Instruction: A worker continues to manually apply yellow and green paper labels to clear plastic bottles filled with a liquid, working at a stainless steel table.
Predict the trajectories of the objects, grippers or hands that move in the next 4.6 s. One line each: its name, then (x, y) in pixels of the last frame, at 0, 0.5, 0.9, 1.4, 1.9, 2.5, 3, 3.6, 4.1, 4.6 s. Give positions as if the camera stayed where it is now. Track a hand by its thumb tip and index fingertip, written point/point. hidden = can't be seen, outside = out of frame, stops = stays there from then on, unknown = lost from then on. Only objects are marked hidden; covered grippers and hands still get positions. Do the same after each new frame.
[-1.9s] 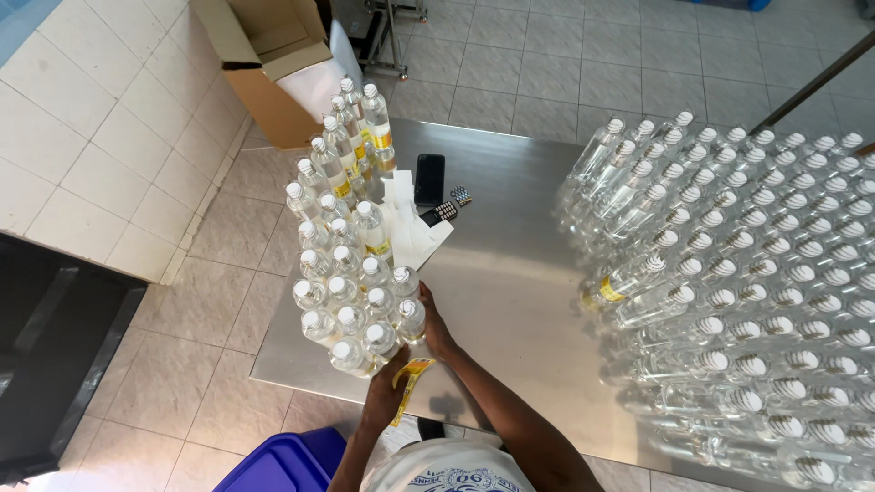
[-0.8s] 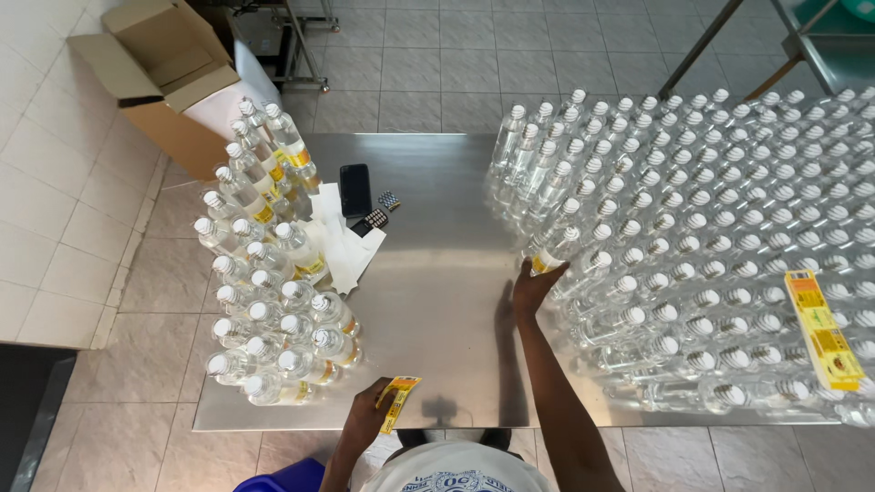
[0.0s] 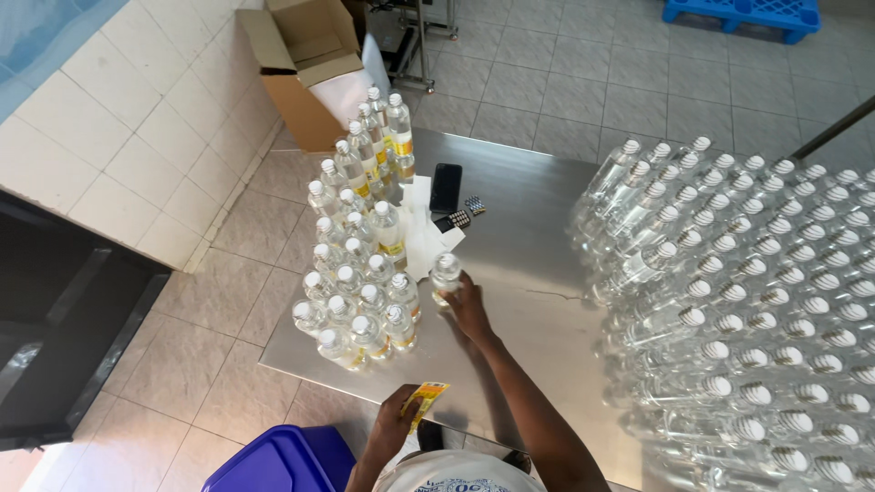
clear bottle with yellow label: (447, 277) (413, 268) stops
clear bottle with white cap: hidden hidden (686, 394) (692, 386) (597, 390) (703, 453) stops
yellow and green label: (424, 403) (434, 398) (505, 385) (529, 402) (510, 374) (522, 373) (585, 376) (588, 415) (595, 443) (630, 431)
left hand: (423, 402)/(428, 395) (435, 393)/(440, 390) (504, 382)/(502, 391) (533, 398)/(533, 401) (504, 367)/(500, 363) (527, 371)/(521, 355) (545, 366)/(561, 364) (578, 376)/(583, 374) (615, 402)/(615, 388) (632, 430)/(637, 413)
right hand: (437, 291)/(452, 265) (453, 303)/(450, 285) (664, 414)/(696, 416) (662, 380)/(698, 398) (556, 383)/(574, 379) (558, 379)/(571, 353) (602, 391)/(596, 386) (623, 386)/(617, 373) (644, 420)/(627, 412) (646, 434)/(635, 420)

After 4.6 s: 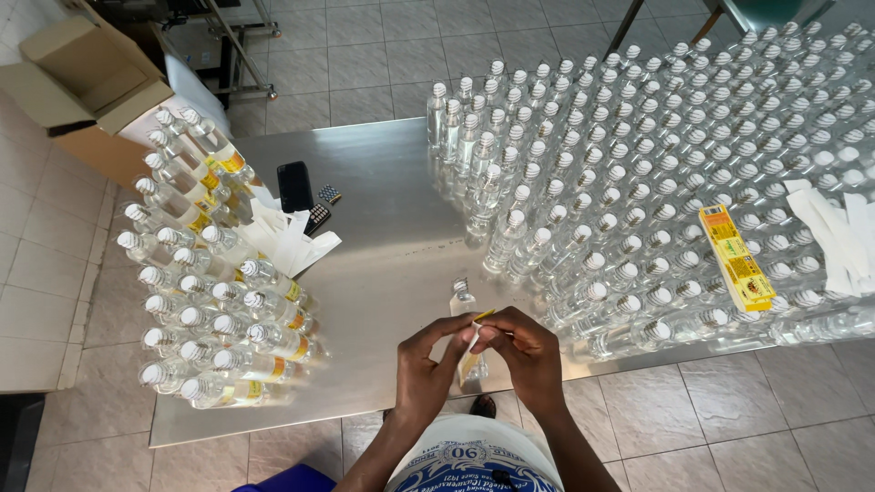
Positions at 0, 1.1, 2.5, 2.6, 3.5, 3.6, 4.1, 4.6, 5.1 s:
yellow and green label: (473, 342) (481, 346) (473, 328) (469, 329) (453, 347) (456, 352) (440, 301) (477, 327) (475, 345)
white backing strip: hidden hidden (492, 304) (490, 311) (458, 323) (454, 323) (545, 340) (536, 313) (518, 324)
left hand: (472, 340)/(477, 324) (461, 321)/(463, 317) (440, 323)/(444, 308) (427, 320)/(432, 306) (435, 331)/(454, 317) (435, 339)/(449, 314) (399, 306)/(392, 299) (447, 336)/(442, 344) (449, 359)/(431, 352)
right hand: (485, 338)/(476, 331) (481, 317)/(474, 310) (506, 301)/(496, 305) (512, 311)/(506, 313) (478, 354)/(450, 332) (486, 358)/(452, 332) (554, 353)/(551, 333) (511, 332)/(514, 333) (501, 346)/(507, 352)

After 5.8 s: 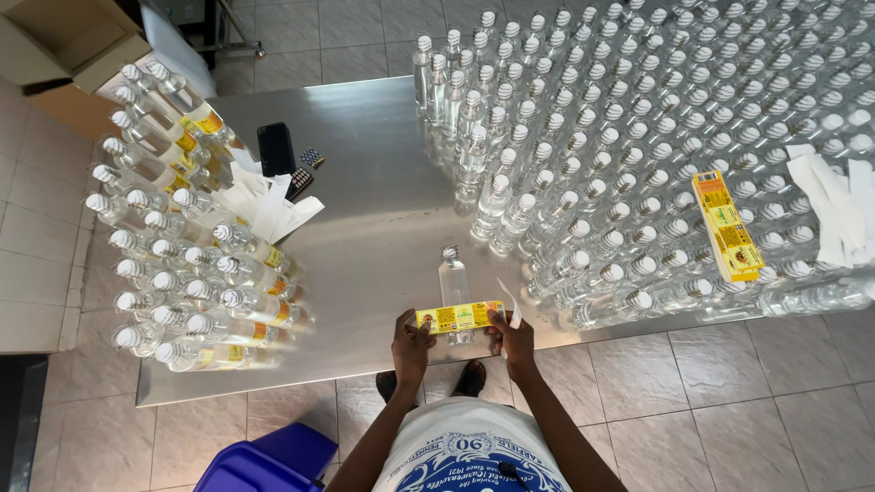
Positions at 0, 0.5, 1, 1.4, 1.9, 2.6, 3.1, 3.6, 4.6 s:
clear bottle with white cap: (455, 297) (455, 297) (439, 292) (428, 290) (402, 265) (308, 343) (255, 348) (266, 335) (266, 335)
yellow and green label: (459, 317) (450, 318) (437, 314) (428, 310) (401, 291) (324, 360) hidden hidden hidden
white backing strip: (511, 302) (487, 300) (470, 292) (453, 279) (442, 268) (351, 328) (356, 303) (288, 212) hidden
left hand: (427, 325)/(413, 313) (413, 330)/(400, 319) (409, 327)/(400, 323) (405, 319)/(396, 315) (416, 328)/(397, 296) (361, 357)/(341, 333) (300, 355)/(260, 349) (293, 354)/(292, 378) (411, 309)/(393, 298)
right hand: (486, 313)/(491, 319) (468, 315)/(473, 322) (461, 322)/(464, 309) (429, 308)/(441, 317) (415, 304)/(417, 298) (336, 374)/(334, 319) (372, 326)/(361, 318) (264, 226)/(292, 214) (738, 264)/(765, 254)

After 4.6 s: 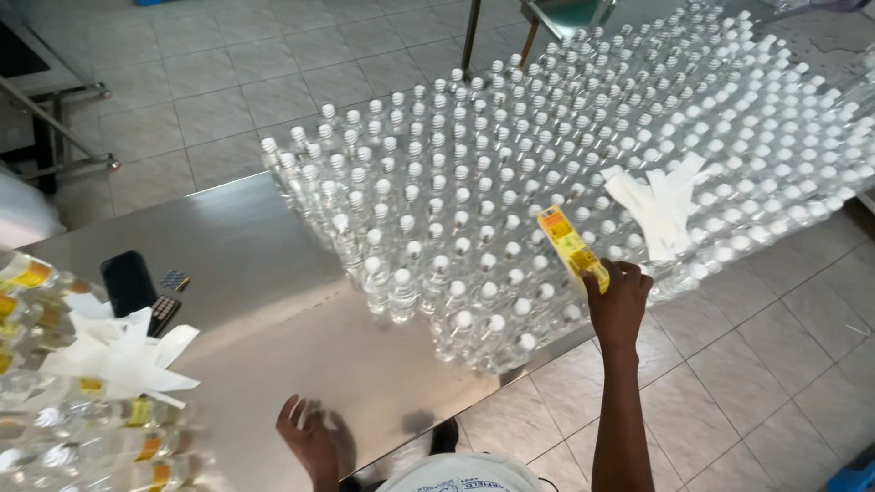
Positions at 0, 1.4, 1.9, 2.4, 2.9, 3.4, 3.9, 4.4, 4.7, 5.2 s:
clear bottle with white cap: (455, 332) (444, 329) (314, 413) (373, 381) stops
yellow and green label: (573, 249) (331, 401) (259, 435) (284, 426) (340, 374) (347, 345) (355, 377) (325, 344) (345, 362) (331, 364)
white backing strip: hidden hidden hidden hidden hidden hidden (351, 347) (361, 348) (354, 392) (330, 383)
left hand: (315, 411)/(294, 405) (320, 408)/(321, 388) (236, 415)/(272, 391) (256, 407)/(301, 384) (307, 362)/(318, 351) (334, 351)/(340, 344) (344, 354)/(348, 349) (295, 354)/(299, 349) (333, 355)/(337, 345) (344, 385)/(320, 344)
right hand: (588, 279)/(606, 263) (425, 333)/(471, 324) (323, 433)/(346, 403) (346, 370)/(343, 367) (343, 344)/(338, 332) (344, 354)/(336, 340) (364, 339)/(357, 336) (394, 365)/(391, 375) (361, 360)/(354, 343) (345, 362)/(341, 351)

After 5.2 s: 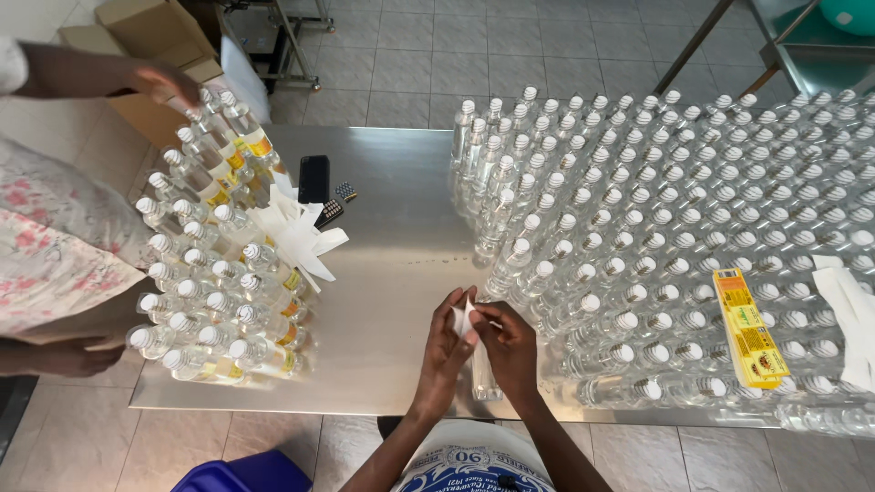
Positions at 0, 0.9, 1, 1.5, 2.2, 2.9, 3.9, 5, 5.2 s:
clear bottle with white cap: (485, 358) (485, 358) (485, 358) (485, 358) (485, 358) (485, 358) (485, 358) (483, 343) (476, 343)
yellow and green label: (463, 320) (501, 314) (514, 320) (514, 335) (513, 342) (507, 377) (493, 368) (471, 368) (463, 368)
white backing strip: (443, 336) (412, 314) (389, 331) (418, 397) (427, 400) (438, 370) (436, 364) (437, 362) (429, 363)
left hand: (476, 343)/(462, 299) (372, 306)/(376, 299) (340, 314)/(348, 314) (497, 366)/(476, 348) (482, 367)/(470, 351) (462, 381)/(452, 376) (469, 374)/(451, 358) (455, 373)/(446, 352) (449, 373)/(439, 352)
right hand: (473, 324)/(471, 313) (550, 328)/(547, 322) (563, 334)/(564, 327) (546, 344)/(548, 329) (551, 359)/(549, 346) (544, 397)/(539, 377) (527, 374)/(532, 369) (466, 371)/(495, 358) (457, 374)/(485, 359)

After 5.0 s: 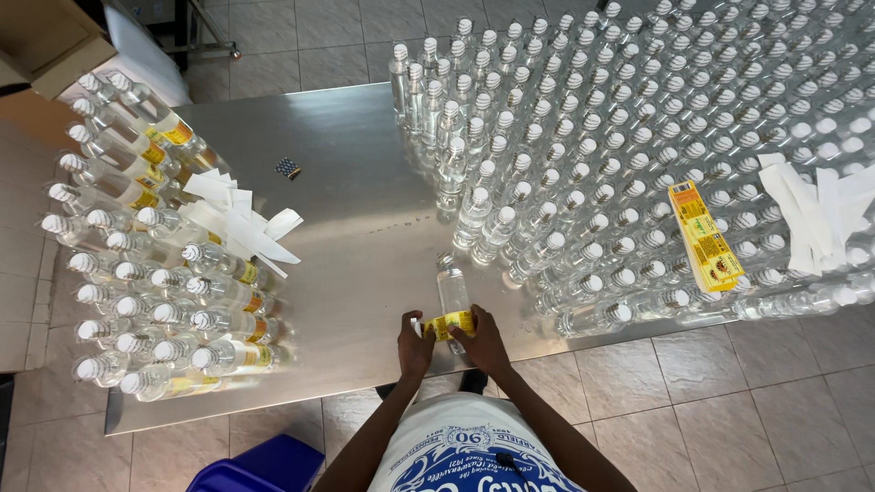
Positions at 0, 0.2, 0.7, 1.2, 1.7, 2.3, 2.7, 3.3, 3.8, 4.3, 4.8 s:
clear bottle with white cap: (454, 302) (449, 302) (439, 292) (404, 284) (315, 357) (245, 393) (225, 381) hidden hidden hidden hidden
yellow and green label: (450, 325) (442, 327) (426, 316) (402, 313) (308, 376) hidden hidden hidden hidden hidden hidden
white backing strip: (416, 327) (407, 329) (367, 320) (384, 337) (279, 452) (243, 415) (244, 416) (247, 210) stops
yellow and green label: hidden hidden hidden hidden hidden hidden hidden (706, 238) (706, 236) (710, 220) (444, 293)
left hand: (435, 333)/(423, 315) (429, 335)/(416, 316) (394, 324)/(373, 305) (399, 334)/(386, 308) (332, 373)/(305, 350) (274, 399)/(229, 399) (268, 406)/(249, 410) (306, 192)/(326, 174) (265, 202)/(259, 175) (447, 276)/(449, 260) (433, 299)/(433, 303)
right hand: (445, 330)/(472, 311) (436, 334)/(462, 313) (440, 332)/(433, 304) (410, 329)/(396, 298) (313, 393)/(311, 348) (256, 400)/(258, 370) (367, 344)/(363, 338) (513, 338)/(508, 326) (726, 263)/(734, 250) (720, 247)/(729, 250) (513, 300)/(553, 279)

